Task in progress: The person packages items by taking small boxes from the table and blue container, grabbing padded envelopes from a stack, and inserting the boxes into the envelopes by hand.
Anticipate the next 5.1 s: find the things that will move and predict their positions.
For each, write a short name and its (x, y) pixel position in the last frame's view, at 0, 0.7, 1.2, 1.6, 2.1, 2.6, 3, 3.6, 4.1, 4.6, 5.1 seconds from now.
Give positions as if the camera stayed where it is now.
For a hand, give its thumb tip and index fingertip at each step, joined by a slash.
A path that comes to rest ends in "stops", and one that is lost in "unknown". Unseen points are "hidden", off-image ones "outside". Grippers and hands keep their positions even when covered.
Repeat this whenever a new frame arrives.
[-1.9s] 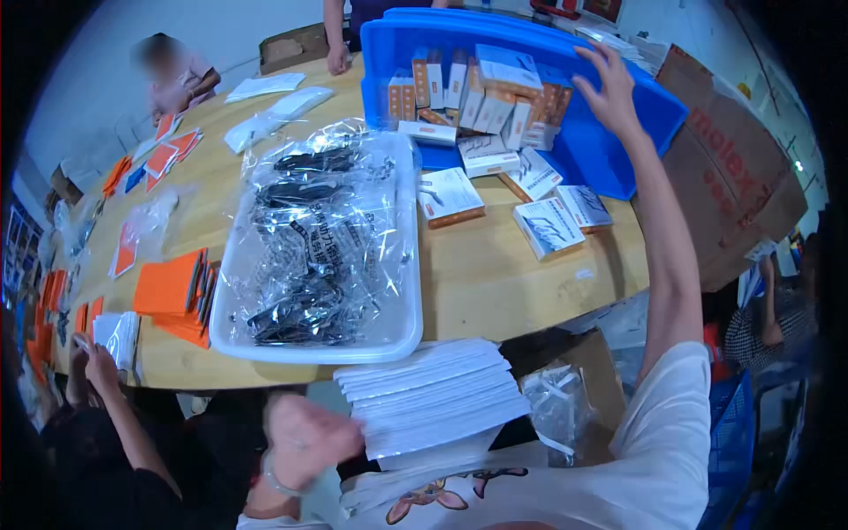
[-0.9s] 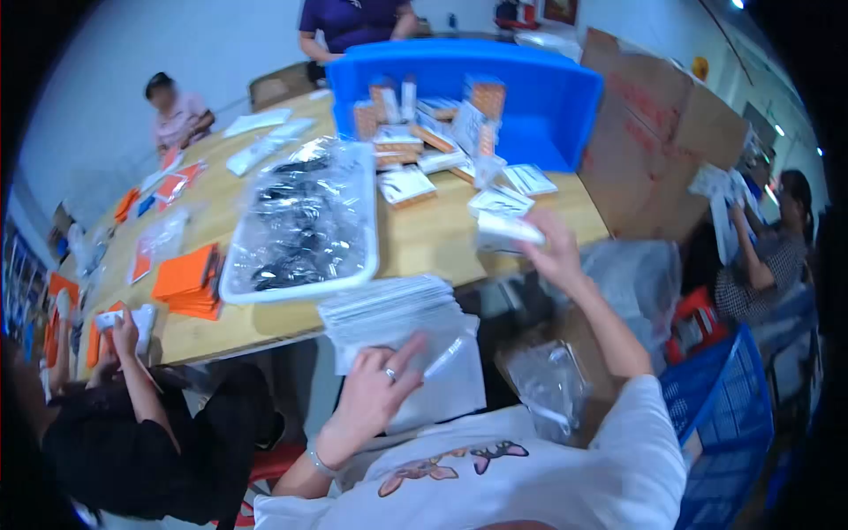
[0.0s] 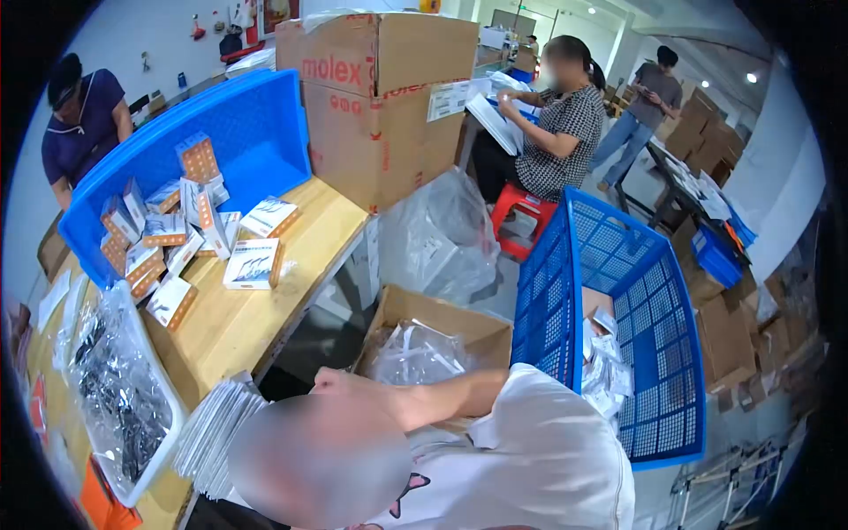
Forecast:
small white and orange box: (253, 264) (253, 264) (253, 264) (253, 264) (240, 299) (303, 407) hidden hidden hidden hidden hidden
white padded envelope: hidden (307, 444) (313, 455) (574, 324) hidden hidden hidden hidden hidden hidden hidden
white padded envelope: hidden hidden (268, 450) (268, 450) (314, 464) (305, 461) (323, 438) (314, 447) (305, 462) (580, 268) (336, 443)
left hand: (287, 459)/(277, 442) (281, 450)/(268, 443) (290, 487)/(296, 464) (260, 491)/(252, 474) (266, 476)/(257, 468) (309, 480)/(302, 466) (311, 473)/(302, 454) (284, 463)/(275, 455) (289, 500)/(288, 471) (267, 504)/(265, 494) (263, 444)/(280, 409)
right hand: (331, 451)/(318, 436) (373, 357)/(363, 352) (328, 402)/(315, 399) (532, 281)/(538, 285) (266, 363)/(253, 314) (309, 413)/(285, 391) (334, 462)/(314, 452) (383, 354)/(369, 343) (349, 416)/(326, 418) (562, 242)/(563, 247) (367, 413)/(339, 397)

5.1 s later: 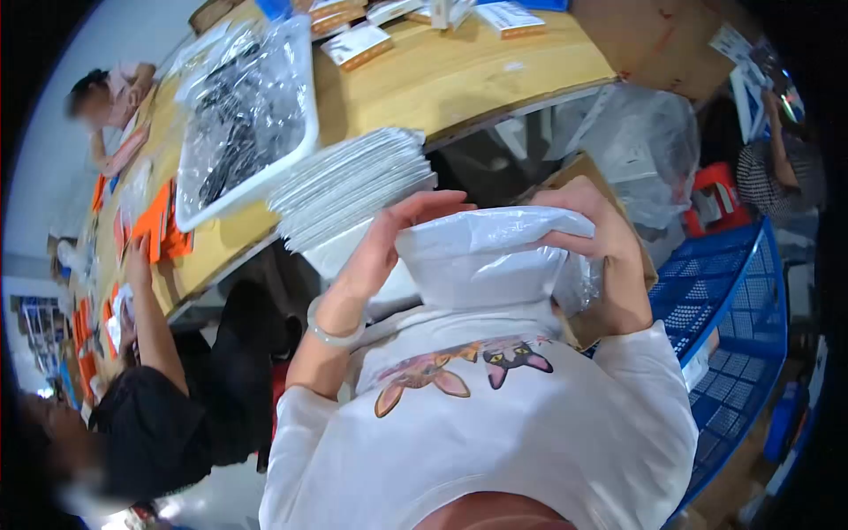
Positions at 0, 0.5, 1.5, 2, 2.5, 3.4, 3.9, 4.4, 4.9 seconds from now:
small white and orange box: (510, 17) (510, 17) (510, 17) (505, 19) (501, 80) hidden hidden hidden hidden
white padded envelope: (484, 258) (461, 255) (532, 207) hidden hidden hidden hidden hidden hidden
white padded envelope: (347, 254) (347, 254) (347, 254) (413, 270) (437, 258) (466, 247) (442, 262) (452, 254) (459, 231)
left hand: (406, 209)/(448, 184) (413, 235)/(418, 229) (409, 239)/(402, 213) (350, 258)/(342, 241) (375, 254)/(373, 237) (406, 256)/(419, 257) (428, 255)/(425, 240) (397, 255)/(407, 226) (395, 275)/(419, 230)
right hand: (536, 250)/(524, 212) (509, 220)/(504, 198) (556, 236)/(550, 218) (492, 28)/(509, 1) (527, 101)/(537, 70) (466, 299)/(454, 274) (475, 203)/(458, 210) (499, 213)/(488, 201) (507, 242)/(501, 192)

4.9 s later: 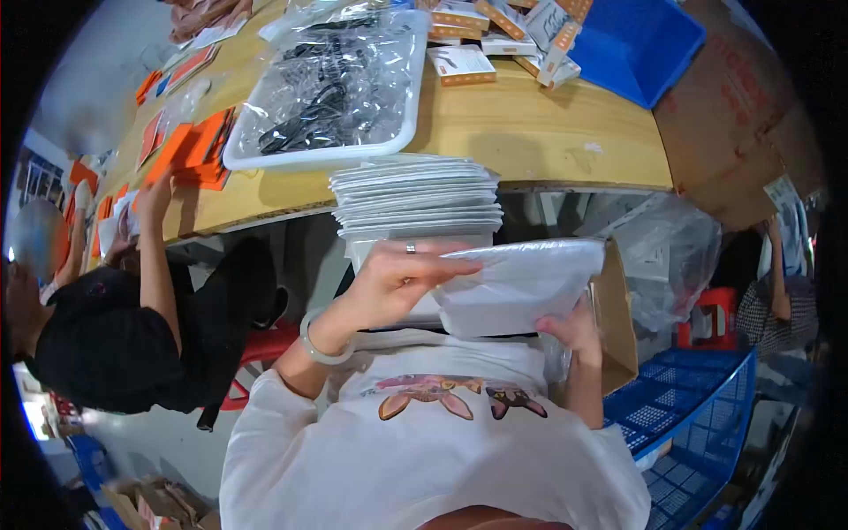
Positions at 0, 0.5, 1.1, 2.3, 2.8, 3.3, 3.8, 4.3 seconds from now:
small white and orange box: (559, 53) (559, 53) (583, 81) (467, 258) (510, 264) hidden hidden hidden
white padded envelope: (404, 258) (419, 289) (424, 279) (465, 305) (465, 303) (471, 285) (466, 302) (482, 280)
left hand: (442, 302)/(483, 271) (398, 279)/(405, 250) (383, 280)/(388, 267) (431, 275)/(416, 211) (430, 257)/(456, 243) (451, 278)/(458, 250) (464, 303)/(468, 294) (448, 263)/(451, 252)
right hand: (538, 305)/(552, 260) (716, 175)/(707, 128) (600, 105)/(610, 80) (555, 281)/(551, 246) (545, 290)/(532, 259) (477, 303)/(473, 274) (468, 287)/(460, 275) (573, 279)/(564, 254)

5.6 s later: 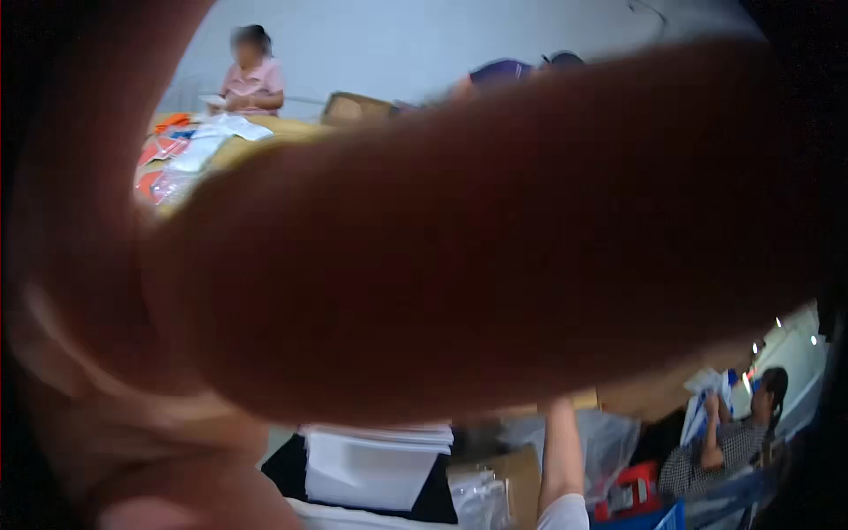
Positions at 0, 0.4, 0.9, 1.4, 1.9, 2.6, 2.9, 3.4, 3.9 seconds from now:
small white and orange box: hidden (482, 310) (490, 407) (438, 484) hidden hidden hidden hidden hidden
white padded envelope: (368, 473) (368, 473) (375, 472) (389, 497) (427, 486) (423, 495) (432, 493) (430, 484) (440, 495)
left hand: (324, 290)/(365, 226) (293, 311)/(314, 260) (342, 455)/(349, 436) (382, 491)/(387, 487) (405, 472)/(411, 460) (417, 490)/(415, 481) (419, 491)/(414, 481) (400, 469)/(416, 452) (406, 499)/(438, 490)
right hand: (523, 324)/(540, 300) (479, 314)/(497, 298) (492, 417)/(501, 393) (468, 497)/(485, 447) (438, 495)/(440, 477) (422, 478)/(422, 470) (443, 486)/(440, 485) (499, 493)/(497, 466) (483, 482)/(478, 468)

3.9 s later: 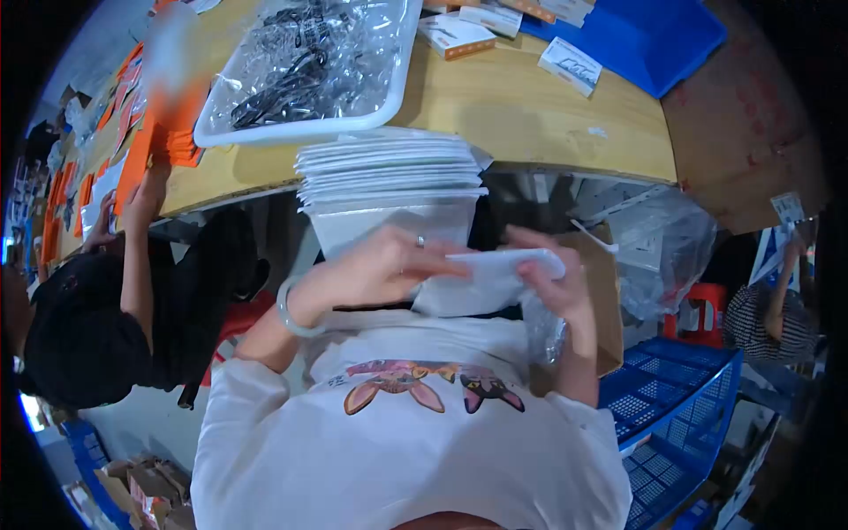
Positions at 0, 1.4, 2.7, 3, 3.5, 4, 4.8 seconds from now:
small white and orange box: (570, 65) (495, 218) hidden hidden hidden hidden hidden
white padded envelope: (384, 228) (462, 271) (495, 276) (472, 281) (537, 270) hidden hidden
white padded envelope: hidden hidden (305, 241) (305, 241) (305, 241) (305, 241) (381, 237)
left hand: (433, 289)/(473, 271) (429, 280)/(434, 262) (453, 265)/(461, 253) (395, 270)/(427, 263) (424, 287)/(473, 263) (327, 238)/(336, 228) (370, 252)/(370, 227)
right hand: (539, 262)/(530, 240) (532, 242)/(534, 201) (552, 292)/(548, 260) (537, 289)/(532, 262) (526, 316)/(550, 271) (582, 60)/(589, 18) (548, 74)/(553, 58)

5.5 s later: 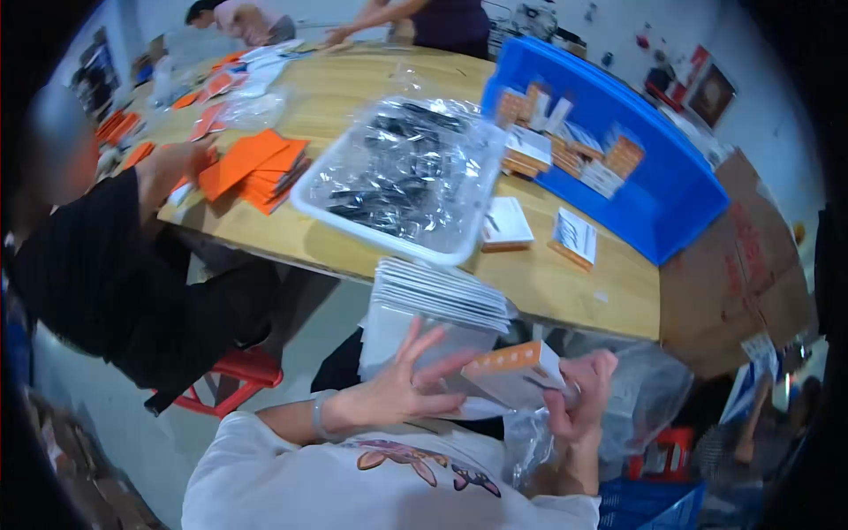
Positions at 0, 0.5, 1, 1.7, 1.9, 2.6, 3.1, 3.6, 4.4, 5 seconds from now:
small white and orange box: (517, 375) (517, 379) (512, 359) (501, 382) (504, 382) hidden hidden hidden hidden hidden
small white and orange box: (574, 237) (574, 237) (574, 237) (574, 237) (574, 237) (574, 237) (574, 237) (574, 237) (574, 237) (534, 356)
white padded envelope: (470, 397) (468, 404) (482, 389) (485, 400) (485, 393) (468, 399) (498, 385) (513, 391) hidden hidden
white padded envelope: (395, 339) (395, 339) (395, 339) (395, 339) (395, 339) (395, 339) (395, 339) (395, 339) (434, 362) (488, 392)
left hand: (459, 385)/(474, 374) (460, 375)/(482, 367) (451, 372)/(468, 345) (464, 367)/(490, 364) (467, 362)/(495, 353) (476, 392)/(485, 380) (457, 362)/(466, 351) (448, 373)/(478, 366) (418, 337)/(426, 322) (469, 383)/(477, 377)
right hand: (544, 397)/(555, 373) (549, 393)/(562, 368) (567, 370)/(589, 354) (543, 397)/(549, 378) (534, 400)/(536, 383) (498, 378)/(496, 371) (542, 393)/(549, 354) (531, 385)/(528, 378) (547, 281)/(571, 253) (553, 364)/(571, 340)

